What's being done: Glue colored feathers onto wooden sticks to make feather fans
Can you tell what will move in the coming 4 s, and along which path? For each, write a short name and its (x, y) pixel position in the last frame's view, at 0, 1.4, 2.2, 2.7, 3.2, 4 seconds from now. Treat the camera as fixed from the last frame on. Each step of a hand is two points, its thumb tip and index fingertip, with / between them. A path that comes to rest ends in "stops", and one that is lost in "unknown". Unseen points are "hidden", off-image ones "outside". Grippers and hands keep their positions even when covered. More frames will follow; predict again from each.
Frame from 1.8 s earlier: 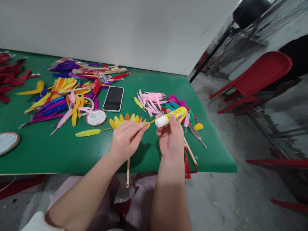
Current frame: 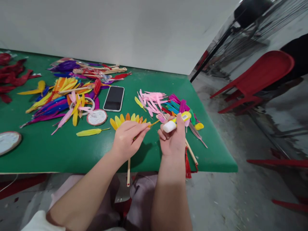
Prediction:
yellow glue bottle with white cap: (177, 122) (173, 121) (171, 120) (171, 120) (169, 119) (166, 119)
orange feather: (150, 127) (152, 129) (152, 129) (154, 132) (141, 119) (144, 123)
left hand: (147, 130)/(150, 126) (151, 132)/(154, 128) (150, 132)/(153, 128) (152, 135)/(156, 131) (140, 123)/(143, 120) (144, 127)/(148, 123)
right hand: (180, 112)/(171, 119) (177, 111)/(168, 118) (177, 110)/(166, 118) (177, 110)/(166, 119) (166, 116)/(163, 112) (172, 111)/(159, 114)

